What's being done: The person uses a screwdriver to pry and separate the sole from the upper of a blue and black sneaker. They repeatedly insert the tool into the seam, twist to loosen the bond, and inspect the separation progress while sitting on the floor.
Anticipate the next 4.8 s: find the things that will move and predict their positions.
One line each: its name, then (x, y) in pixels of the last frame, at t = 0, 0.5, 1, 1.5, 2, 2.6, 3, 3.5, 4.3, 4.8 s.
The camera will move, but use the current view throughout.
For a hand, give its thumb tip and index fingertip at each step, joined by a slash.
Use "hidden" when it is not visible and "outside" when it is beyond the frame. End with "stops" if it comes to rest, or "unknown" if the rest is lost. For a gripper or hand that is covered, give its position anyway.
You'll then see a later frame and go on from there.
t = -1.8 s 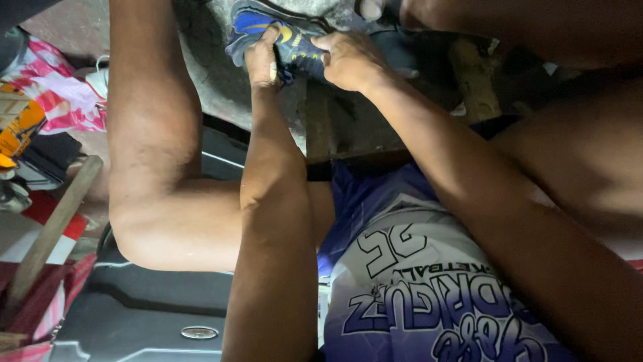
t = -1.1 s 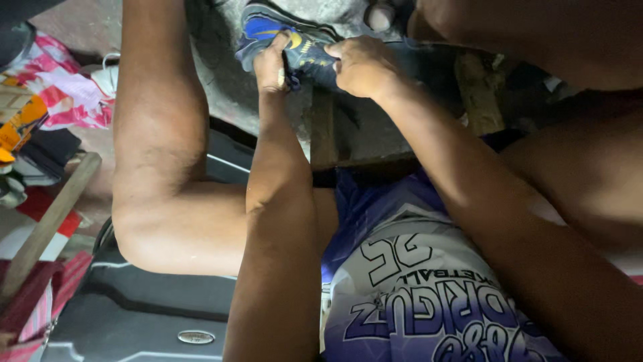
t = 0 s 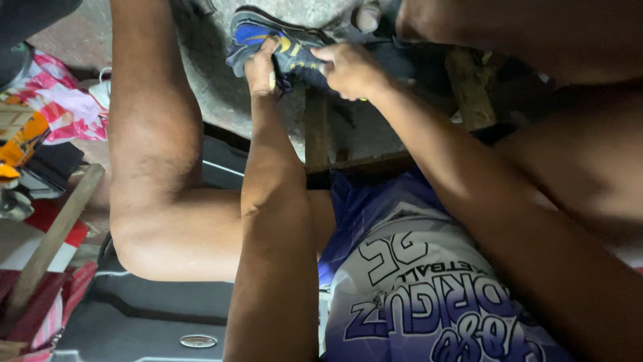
blue and black sneaker: (291, 51) (292, 48) (286, 54) (286, 56) (288, 54) (289, 44) (279, 48) (291, 40) (299, 37) (300, 34)
screwdriver with black and yellow handle: (313, 49) (319, 58) (310, 48) (314, 69) (313, 51) (314, 60) (312, 53) (311, 35) hidden hidden
left hand: (274, 38)/(278, 39) (281, 36)/(285, 39) (255, 30)/(269, 35) (259, 36)/(274, 41) (258, 30)/(268, 26) (257, 20)/(274, 19) (248, 18)/(260, 14) (270, 20)/(275, 26) (286, 17)/(283, 35) (287, 16)/(289, 35)
right hand: (329, 71)/(318, 56) (316, 64)/(309, 54) (324, 63)/(311, 47) (312, 64)/(303, 56) (330, 71)/(313, 49) (314, 62)/(304, 46) (316, 64)/(304, 49) (324, 52)/(311, 29) (319, 68)/(306, 42) (321, 63)/(312, 36)

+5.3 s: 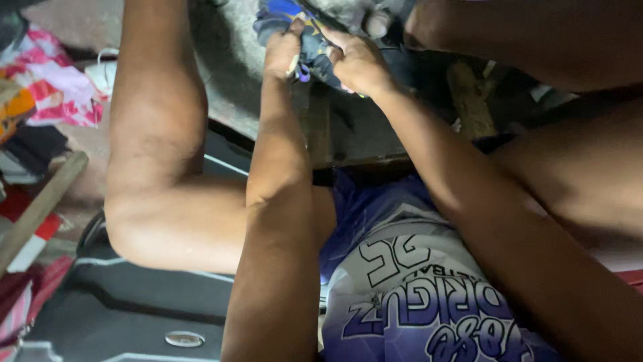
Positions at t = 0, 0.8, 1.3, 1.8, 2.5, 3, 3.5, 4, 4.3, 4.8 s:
left hand: (300, 17)/(301, 30) (302, 19)/(301, 37) (302, 18)/(298, 35) (315, 27)/(312, 28) (308, 27)/(303, 32) (307, 28)/(306, 33) (306, 27)/(300, 30) (311, 27)/(311, 30) stops
right hand: (337, 56)/(328, 34) (325, 38)/(318, 25) (337, 42)/(324, 25) (342, 43)/(333, 29) (346, 50)/(331, 28) (346, 60)/(333, 28) (341, 45)/(328, 22) (352, 53)/(334, 29) (344, 51)/(336, 32) (345, 48)/(333, 27)

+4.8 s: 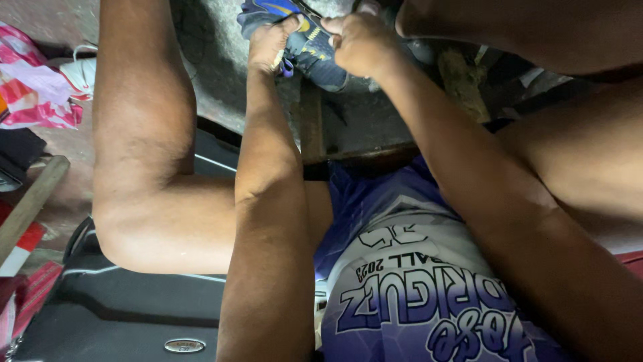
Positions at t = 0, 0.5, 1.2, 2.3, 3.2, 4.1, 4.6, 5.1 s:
blue and black sneaker: (301, 35) (304, 36) (303, 31) (307, 29) (283, 25) stops
screwdriver with black and yellow handle: (325, 27) (320, 22) (326, 23) (322, 11) (337, 22) (319, 23) (323, 24) (324, 28)
left hand: (298, 17)/(297, 23) (301, 15)/(300, 17) (298, 15)/(299, 15) (303, 7)/(304, 6) (275, 7)/(267, 15) (279, 7)/(276, 13) (278, 8)/(279, 12) (276, 13)/(273, 10)
right hand: (335, 36)/(322, 13) (329, 32)/(320, 12) (347, 34)/(329, 12) (335, 33)/(319, 10) (332, 30)/(319, 1) (332, 59)/(319, 25) (325, 46)/(316, 19) (333, 57)/(324, 28)

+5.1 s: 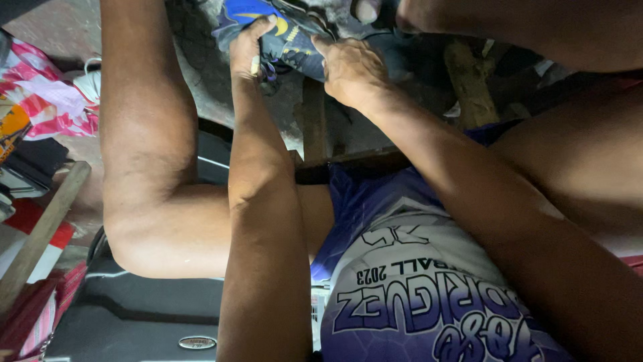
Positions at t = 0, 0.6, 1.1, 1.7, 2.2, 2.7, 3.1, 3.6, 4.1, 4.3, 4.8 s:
blue and black sneaker: (284, 34) (289, 35) (285, 36) (285, 24) (285, 39) (287, 141) (349, 302) outside outside outside (217, 331)
screwdriver with black and yellow handle: (315, 38) (323, 35) (322, 60) (325, 34) (325, 32) (314, 157) outside outside hidden hidden hidden
left hand: (272, 22)/(271, 19) (280, 19)/(277, 16) (275, 18)/(276, 19) (272, 9)/(275, 10) (254, 8)/(272, 9) (239, 130)/(246, 81) (342, 300)/(351, 253) outside/(425, 341) (472, 349)/(462, 343) (488, 338)/(466, 294) outside/(172, 313)
right hand: (329, 64)/(319, 35) (338, 64)/(324, 38) (318, 52)/(310, 36) (322, 42)/(312, 17) (323, 34)/(324, 23) unknown

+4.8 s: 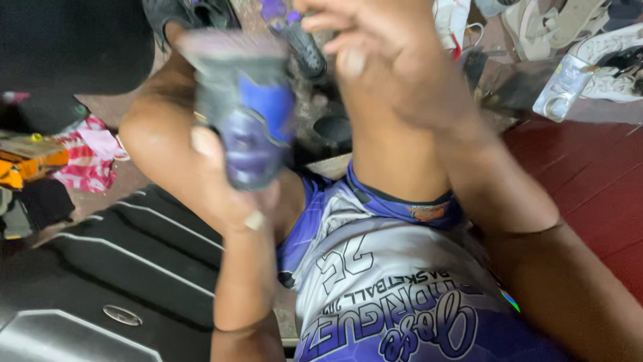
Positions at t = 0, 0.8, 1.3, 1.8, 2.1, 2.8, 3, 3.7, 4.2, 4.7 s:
blue and black sneaker: (243, 106) (175, 66) (162, 75) (186, 68) (166, 33) (237, 82) (258, 118) (286, 131) (294, 130) (289, 142)
screwdriver with black and yellow handle: hidden hidden (249, 103) (288, 139) (299, 56) (344, 103) (328, 108) (329, 121) (334, 122) (335, 139)
left hand: (203, 144)/(218, 100) (120, 85)/(149, 60) (80, 92)/(129, 61) (113, 85)/(148, 53) (159, 58)/(172, 34) (264, 66)/(268, 92) (290, 94)/(288, 106) (298, 111)/(300, 122) (303, 113)/(308, 117) (305, 121)/(304, 137)
right hand: (347, 66)/(310, 37) (250, 106)/(252, 112) (255, 92)/(255, 96) (279, 109)/(277, 113) (298, 61)/(290, 59) (351, 136)/(341, 87) (341, 131)/(326, 94) (332, 138)/(331, 130) (338, 137)/(337, 137) (341, 143)/(337, 137)

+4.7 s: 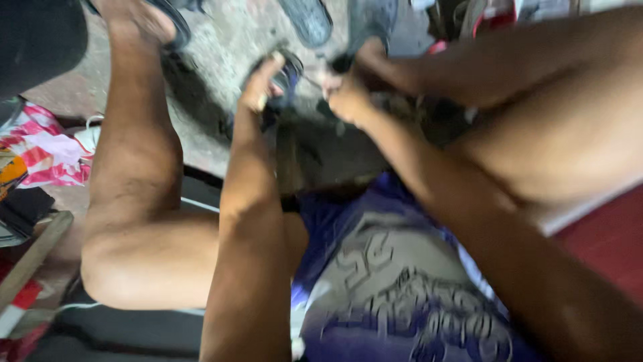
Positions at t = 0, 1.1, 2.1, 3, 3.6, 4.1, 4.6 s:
blue and black sneaker: (267, 90) (270, 60) (260, 82) (271, 81) (254, 77) (273, 75) (269, 77)
screwdriver with black and yellow handle: (323, 88) hidden (306, 79) (312, 84) (299, 82) (304, 77) (317, 75)
left hand: (282, 62)/(284, 80) (278, 52)/(276, 63) (273, 38)/(263, 55) (291, 41)/(262, 51) (246, 31)/(251, 33) (280, 45)/(272, 53) (272, 40)/(274, 43)
right hand: (332, 95)/(326, 85) (323, 79)/(312, 61) (321, 104)/(309, 80) (325, 109)/(317, 84) (308, 93)/(292, 73) (320, 97)/(306, 75) (334, 84)/(315, 69)

